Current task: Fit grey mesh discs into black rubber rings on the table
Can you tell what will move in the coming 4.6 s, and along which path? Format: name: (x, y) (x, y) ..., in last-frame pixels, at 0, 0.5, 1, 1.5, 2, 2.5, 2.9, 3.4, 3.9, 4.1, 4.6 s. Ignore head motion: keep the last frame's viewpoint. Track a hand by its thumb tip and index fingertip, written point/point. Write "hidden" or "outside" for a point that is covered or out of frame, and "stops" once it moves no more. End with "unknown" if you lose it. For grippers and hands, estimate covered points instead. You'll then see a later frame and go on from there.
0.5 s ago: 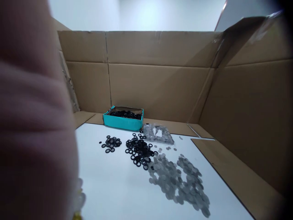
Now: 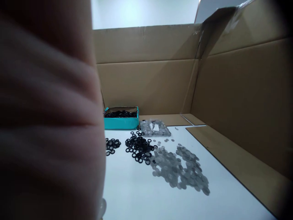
black rubber ring: hidden (146, 142) (143, 150) (144, 151) (144, 151) (144, 152) (144, 151) stops
grey mesh disc: hidden hidden hidden (156, 151) (156, 152) (152, 151) (153, 150) (156, 154) (153, 149) (148, 149) (147, 151)

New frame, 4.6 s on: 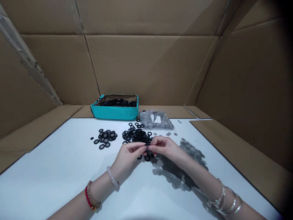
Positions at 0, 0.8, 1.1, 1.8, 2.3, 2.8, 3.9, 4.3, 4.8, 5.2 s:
left hand: (149, 147)/(149, 149) (149, 149)/(147, 152) (147, 147)/(145, 149) (144, 146)/(142, 146) (145, 148)/(144, 149) (144, 145)/(144, 144) (145, 148)/(143, 149) (146, 146)/(144, 146) (144, 146)/(145, 150) (146, 143)/(145, 145)
right hand: (148, 148)/(155, 150) (146, 146)/(149, 150) (146, 146)/(147, 152) (146, 146)/(146, 151) (145, 149)/(149, 154) (145, 147)/(145, 150) (146, 148)/(148, 154) (146, 146)/(148, 151) (147, 146)/(147, 150) (147, 143)/(147, 148)

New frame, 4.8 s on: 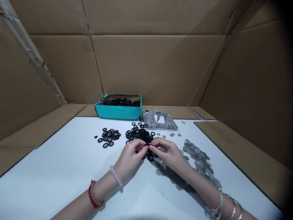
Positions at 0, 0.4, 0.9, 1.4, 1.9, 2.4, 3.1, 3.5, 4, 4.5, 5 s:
black rubber ring: (148, 145) (148, 144) (150, 145) (149, 145) (117, 135) stops
grey mesh disc: (148, 145) (148, 144) (150, 145) (149, 145) (117, 135) stops
black rubber ring: hidden hidden hidden hidden hidden (143, 148) (145, 144) (148, 145) (149, 145) (147, 147) (148, 149)
grey mesh disc: hidden hidden hidden hidden hidden (160, 152) (154, 148) (150, 145) (150, 146) (148, 147) (148, 149)
left hand: (148, 146)/(149, 149) (150, 143)/(149, 144) (149, 145)/(149, 150) (149, 145)/(149, 147) (119, 130)/(120, 130) (144, 151)/(147, 149) (147, 145)/(146, 143) (148, 145)/(147, 142) (150, 146)/(148, 141) (147, 144)/(144, 141) (150, 149)/(146, 144)
right hand: (151, 146)/(151, 150) (152, 143)/(152, 148) (152, 145)/(154, 151) (151, 144)/(154, 150) (159, 155)/(159, 151) (161, 154)/(161, 153) (157, 147)/(155, 149) (152, 145)/(149, 140) (151, 146)/(157, 150) (149, 148)/(152, 153) (150, 149)/(153, 155)

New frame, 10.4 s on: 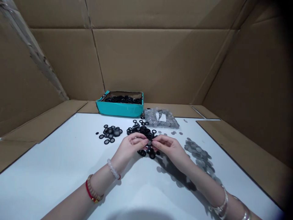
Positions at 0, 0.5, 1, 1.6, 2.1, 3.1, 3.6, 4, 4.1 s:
left hand: (150, 140)/(146, 139) (151, 144)/(147, 140) (149, 139)/(149, 135) (151, 144)/(148, 139) (152, 147)/(146, 142) (153, 147)/(148, 142) (150, 145)/(151, 144) (151, 144)/(148, 138) (152, 144)/(148, 139)
right hand: (153, 143)/(153, 146) (153, 141)/(155, 146) (156, 146)/(153, 146) (152, 142)/(152, 147) (153, 146)/(155, 155) (153, 146)/(156, 154) (155, 140)/(154, 151) stops

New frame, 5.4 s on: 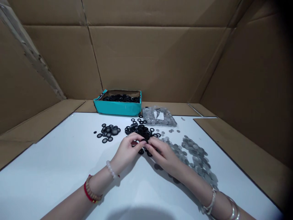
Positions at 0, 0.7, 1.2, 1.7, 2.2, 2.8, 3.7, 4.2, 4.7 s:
left hand: (147, 142)/(147, 145) (150, 144)/(146, 149) (148, 141)/(147, 140) (147, 142)/(146, 143) (147, 143)/(149, 144) (147, 144)/(148, 147) (147, 143)/(146, 143) (145, 139)/(145, 136) (150, 144)/(150, 140)
right hand: (148, 145)/(151, 154) (149, 145)/(154, 154) (149, 142)/(150, 144) (147, 144)/(152, 148) (147, 143)/(150, 146) (147, 143)/(147, 143) (148, 144)/(149, 149) (150, 140)/(151, 145) (151, 142)/(150, 146)

